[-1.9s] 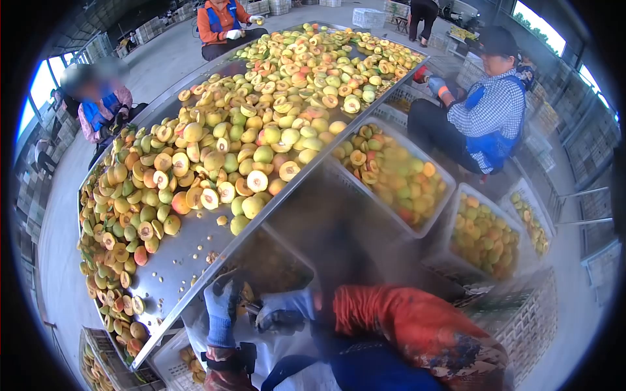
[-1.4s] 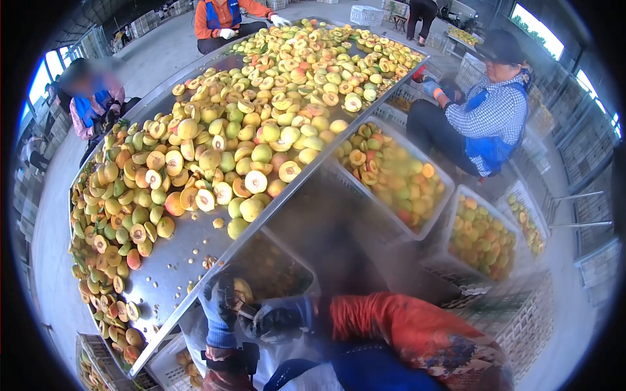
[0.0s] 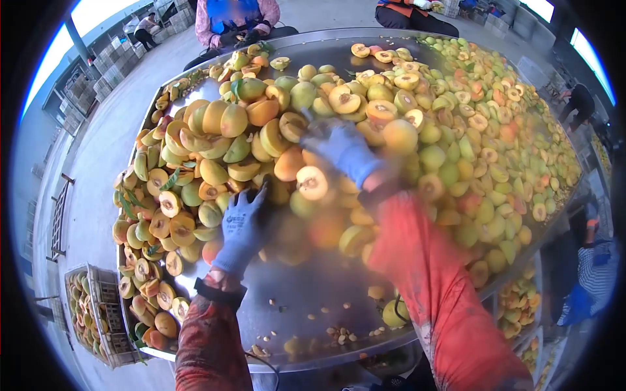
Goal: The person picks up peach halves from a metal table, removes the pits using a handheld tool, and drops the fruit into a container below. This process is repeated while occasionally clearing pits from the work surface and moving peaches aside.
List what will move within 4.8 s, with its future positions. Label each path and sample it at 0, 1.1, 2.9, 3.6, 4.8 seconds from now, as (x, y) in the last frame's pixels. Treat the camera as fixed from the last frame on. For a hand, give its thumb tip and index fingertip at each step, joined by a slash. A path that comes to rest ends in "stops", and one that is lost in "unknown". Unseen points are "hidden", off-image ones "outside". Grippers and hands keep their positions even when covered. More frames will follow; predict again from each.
left hand: (273, 212)/(264, 178) (334, 261)/(349, 240) outside outside outside
right hand: (304, 144)/(312, 136) (367, 205)/(370, 200) outside outside outside

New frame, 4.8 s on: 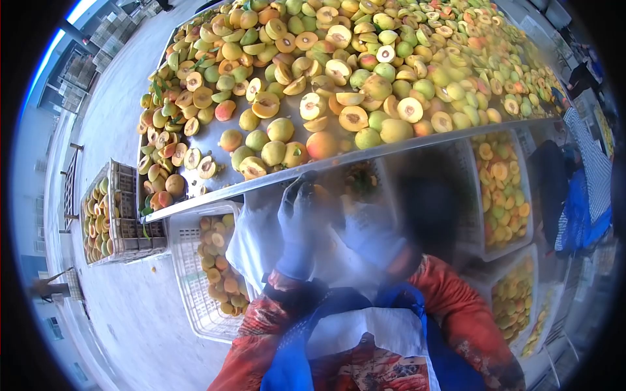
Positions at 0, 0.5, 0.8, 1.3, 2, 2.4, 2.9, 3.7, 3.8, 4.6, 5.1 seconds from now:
metal pitting tool: hidden hidden hidden hidden hidden (328, 258) (339, 257) (353, 194) (349, 193) hidden hidden
yellow peach half with pit: (253, 168) (253, 168) (253, 168) (253, 168) (253, 168) (253, 168) (253, 168) (253, 168) (253, 168) (311, 167) (310, 180)
left hand: (307, 190)/(310, 177) (303, 193)/(299, 183) (313, 199)/(308, 188) (316, 197)/(301, 180) (301, 190)/(300, 175) (316, 197)/(317, 184) (343, 200)/(345, 183) (219, 221)/(203, 205) (213, 203)/(197, 183) (311, 175)/(316, 150) (294, 180)/(305, 168)
right hand: (340, 220)/(345, 203) (331, 229)/(337, 218) (337, 230)/(346, 220) (333, 221)/(338, 205) (327, 222)/(334, 212) (321, 239)/(324, 242) (346, 253)/(343, 260) (367, 207)/(371, 201) (353, 208)/(357, 198) (331, 180)/(325, 186) (324, 207)/(335, 196)

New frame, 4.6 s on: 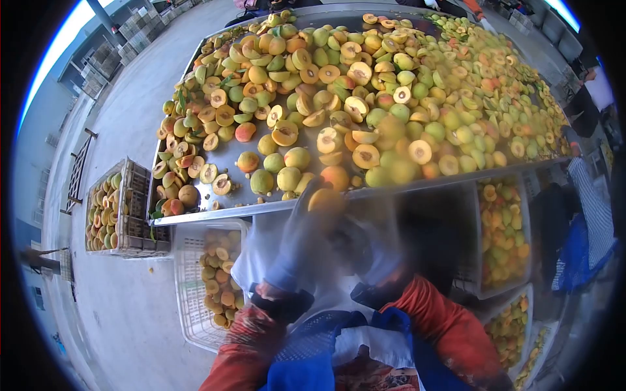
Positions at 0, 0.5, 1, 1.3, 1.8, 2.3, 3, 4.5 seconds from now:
metal pitting tool: hidden hidden (335, 252) hidden hidden hidden (338, 231) hidden
yellow peach half with pit: (325, 201) (321, 212) (326, 214) (329, 216) (334, 218) hidden hidden hidden
pale yellow peach half: (289, 179) (289, 179) (289, 179) (289, 179) (289, 179) (289, 179) (310, 210) hidden
left hand: (325, 209)/(330, 186) (306, 210)/(317, 200) (319, 214)/(320, 204) (336, 226)/(334, 211) (312, 201)/(325, 200) (264, 187)/(253, 178) (302, 204)/(313, 192) (313, 208)/(316, 198)
right hand: (342, 216)/(335, 219) (331, 237)/(342, 228) (324, 255)/(325, 244) (331, 270)/(332, 282) (339, 278)/(328, 276) (363, 243)/(371, 234) (332, 239)/(341, 224) (332, 237)/(340, 233)

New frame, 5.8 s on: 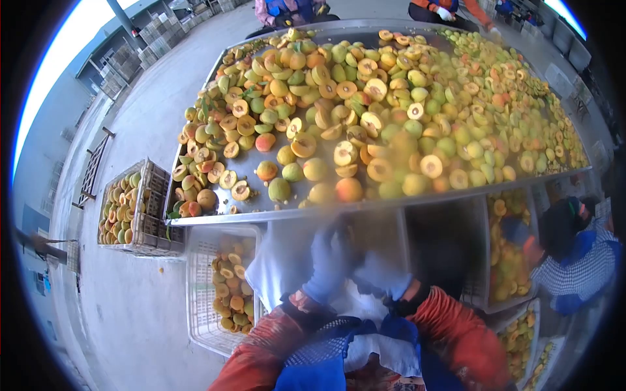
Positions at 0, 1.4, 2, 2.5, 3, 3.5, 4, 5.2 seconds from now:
metal pitting tool: hidden hidden hidden hidden hidden (374, 231) (344, 227) (346, 287)
green peach half: (280, 191) (280, 191) (280, 191) (280, 191) (280, 191) (279, 189) (305, 206) hidden
left hand: (342, 226)/(342, 214) (376, 235)/(370, 232) (387, 228)/(383, 223) (386, 220)/(384, 218) (359, 210)/(361, 202) (276, 191)/(261, 178) (317, 208)/(312, 185) (351, 217)/(351, 210)
right hand: (346, 265)/(346, 259) (357, 277)/(350, 266) (367, 271)/(365, 275) (366, 273)/(364, 276) (363, 269)/(355, 267) (377, 248)/(384, 237) (344, 236)/(352, 224) (341, 267)/(343, 275)

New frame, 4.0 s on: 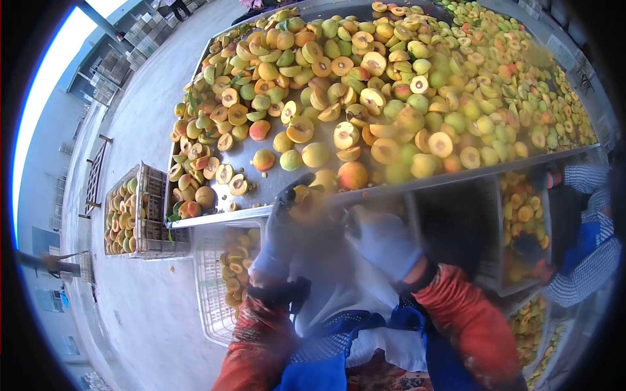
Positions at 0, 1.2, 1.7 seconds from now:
metal pitting tool: (349, 221) (354, 289) (358, 285)
left hand: (318, 204)/(311, 177) (355, 211)/(355, 201) (370, 230)/(375, 213)
right hand: (350, 231)/(357, 217) (347, 268)/(351, 276) (361, 279)/(359, 280)

